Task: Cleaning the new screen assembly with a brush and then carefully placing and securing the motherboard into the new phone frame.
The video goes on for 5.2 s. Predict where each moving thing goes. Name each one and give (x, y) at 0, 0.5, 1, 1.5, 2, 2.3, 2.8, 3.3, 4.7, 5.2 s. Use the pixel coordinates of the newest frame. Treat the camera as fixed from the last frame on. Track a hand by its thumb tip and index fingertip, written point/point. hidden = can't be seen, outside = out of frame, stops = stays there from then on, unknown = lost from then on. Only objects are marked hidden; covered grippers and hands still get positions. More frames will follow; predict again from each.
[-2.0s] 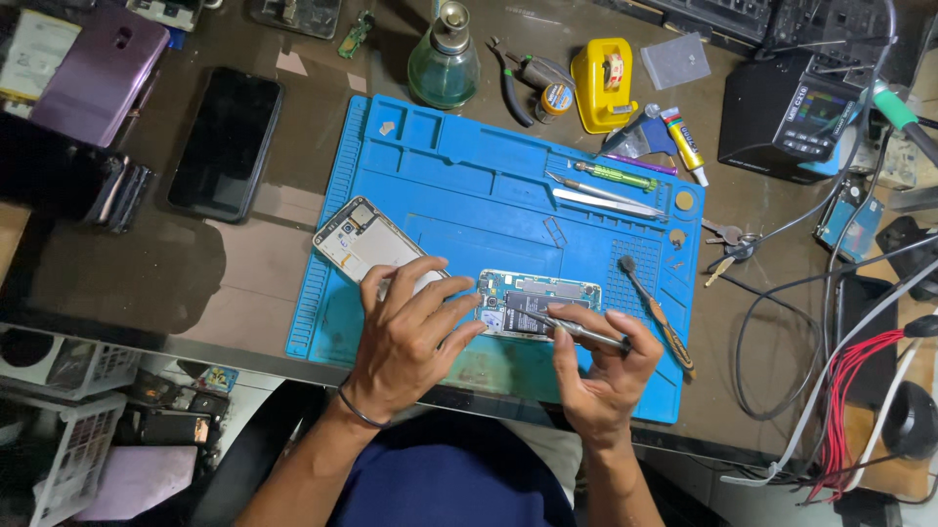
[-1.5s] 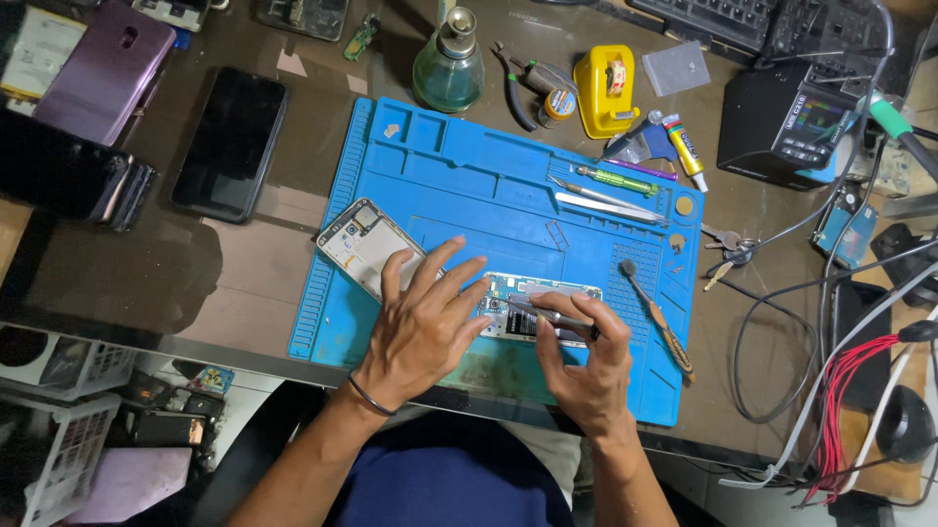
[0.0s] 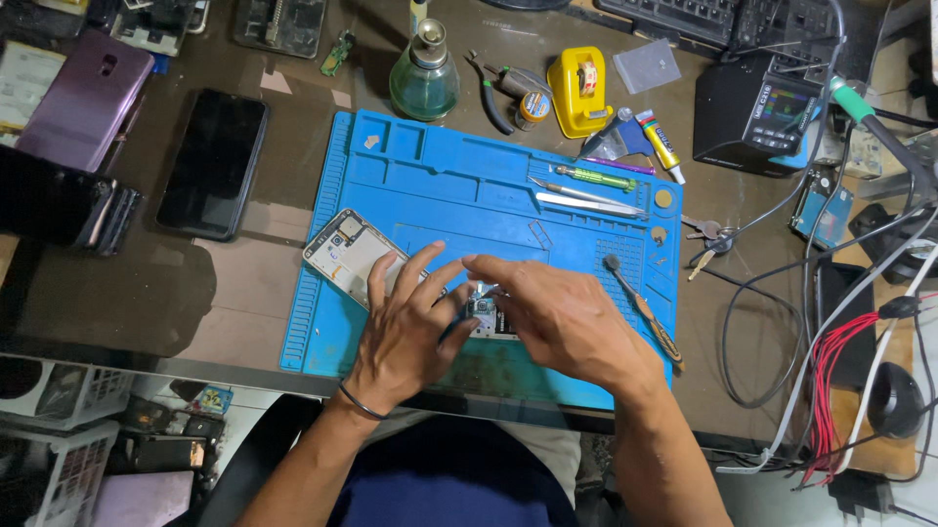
silver precision screwdriver: (481, 288) (484, 287) (476, 290) (657, 297) (601, 354) (607, 294) (595, 241) (626, 242) stops
left hand: (479, 319)/(469, 289) (479, 320)/(469, 288) (480, 320)/(467, 295) (479, 314)/(470, 290) (474, 309)/(479, 291) (466, 309)/(476, 287) (427, 301)/(416, 255) (412, 254)/(420, 234) (490, 219)/(488, 215) (578, 254)/(593, 248)
right hand: (496, 299)/(470, 261) (486, 306)/(469, 263) (485, 297)/(471, 268) (632, 318)/(661, 252) (603, 372)/(587, 346) (623, 309)/(615, 284) (601, 244)/(590, 240) (592, 342)/(591, 322) (625, 340)/(619, 323) (627, 339)/(622, 324)

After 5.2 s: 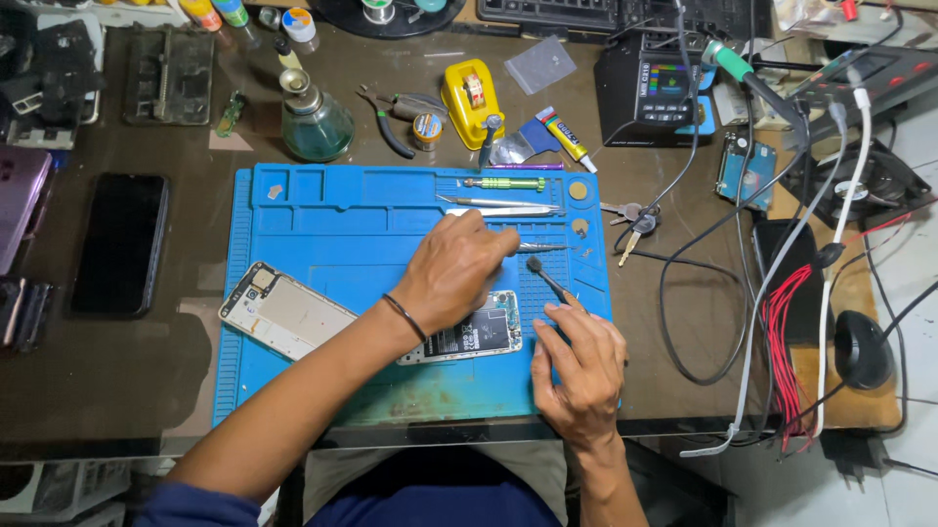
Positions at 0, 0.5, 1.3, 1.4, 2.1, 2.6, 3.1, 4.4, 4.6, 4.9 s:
silver tweezers: (501, 211) (501, 211) (501, 211) (501, 211) (501, 211) (477, 217) (492, 218) (596, 356) (597, 362) (590, 364)
left hand: (489, 262)/(498, 255) (443, 257)/(463, 262) (488, 337)/(487, 317) (498, 340)/(494, 325) (494, 321)/(498, 304) (467, 351)/(471, 303) (445, 371)/(442, 308) (448, 345)/(432, 346) (425, 325)/(440, 312) (460, 344)/(446, 340)
right hand: (543, 340)/(534, 326) (529, 342)/(523, 321) (525, 352)/(515, 341) (528, 351)/(519, 340) (543, 266)/(535, 244) (497, 204)/(505, 214) (520, 220)/(511, 214) (575, 356)/(582, 344) (560, 362)/(586, 353) (555, 363)/(557, 347)

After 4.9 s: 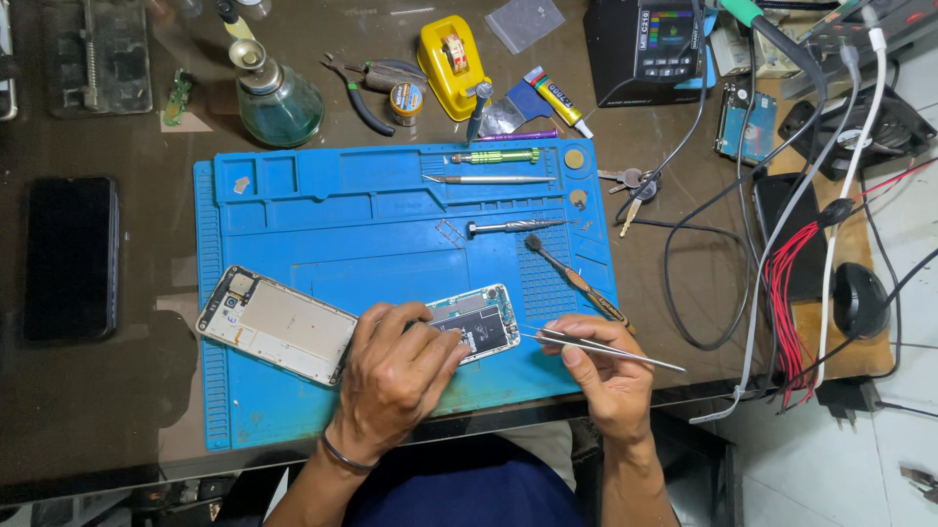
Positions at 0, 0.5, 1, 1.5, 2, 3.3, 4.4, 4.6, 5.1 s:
silver tweezers: (604, 348) (601, 348) (589, 349) (589, 344) (587, 339) (597, 346) (570, 336) stops
left hand: (468, 342)/(453, 339) (466, 337)/(467, 327) (473, 343)/(466, 336) (472, 341)/(468, 337) (473, 342)/(472, 338) (480, 345)/(495, 340) (469, 306)/(475, 300) (475, 300)/(483, 299) (484, 303)/(486, 301)
right hand: (568, 351)/(568, 334) (561, 348)/(561, 336) (545, 349)/(543, 339) (544, 337)/(542, 333) (543, 327)/(543, 322) (561, 330)/(562, 329) (532, 320)/(534, 319) stops

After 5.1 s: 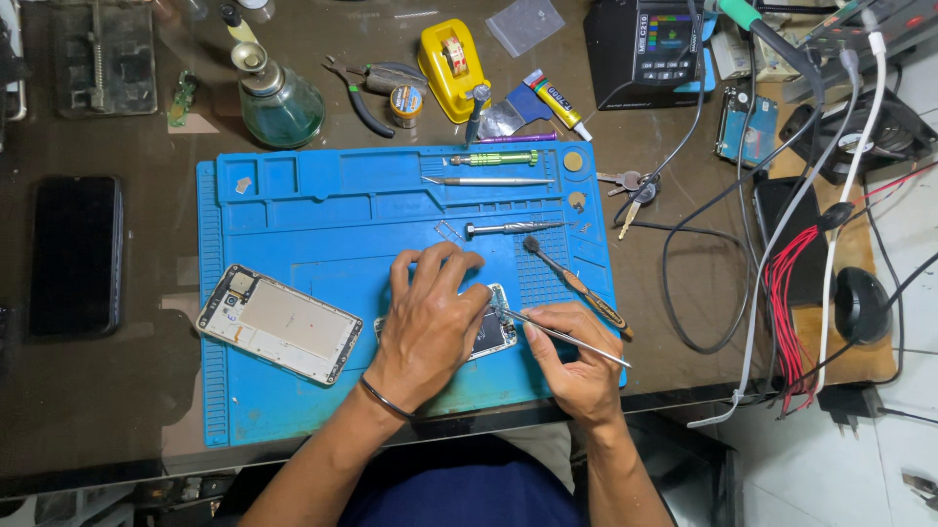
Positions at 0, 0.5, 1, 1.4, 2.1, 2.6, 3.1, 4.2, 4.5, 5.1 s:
left hand: (481, 304)/(483, 302) (482, 302)/(480, 300) (481, 299)/(481, 299) (454, 307)/(459, 301) (461, 314)/(475, 306) (468, 321)/(476, 310) (467, 322)/(476, 309) (464, 327)/(479, 308) (465, 330)/(473, 299) (473, 343)/(478, 303)

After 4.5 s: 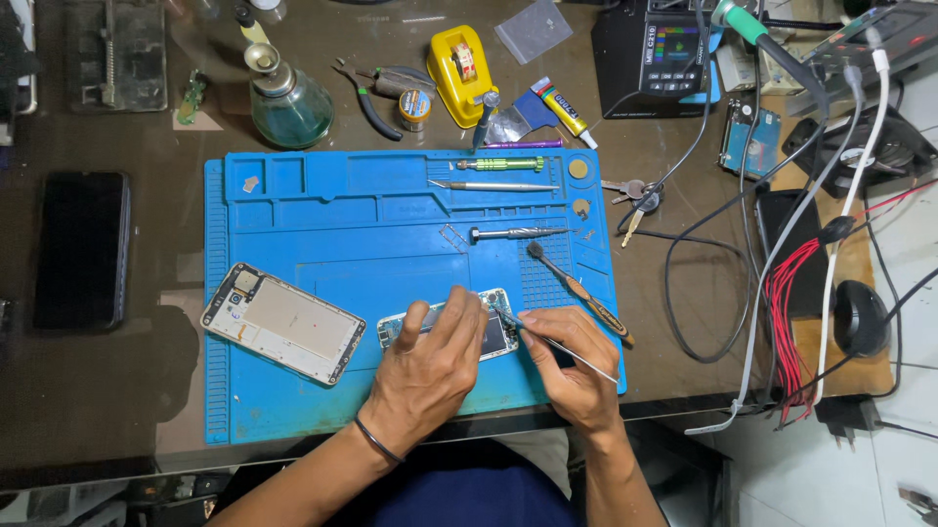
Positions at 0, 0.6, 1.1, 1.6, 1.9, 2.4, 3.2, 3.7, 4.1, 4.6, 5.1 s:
silver tweezers: (560, 347) (585, 347) (580, 351) (572, 347) (569, 352) (568, 358) (566, 376) (566, 366) (564, 374) (569, 367) (569, 375)
left hand: (468, 333)/(476, 302) (475, 346)/(481, 306) (487, 365)/(485, 308) (492, 362)/(490, 309) stops
right hand: (523, 332)/(526, 328) (543, 334)/(544, 322) (537, 336)/(537, 329) (535, 335)/(536, 329) (532, 340)/(532, 334) (531, 342)/(531, 335) (527, 350)/(522, 341) (526, 344)/(526, 334) (526, 347)/(519, 341) stops

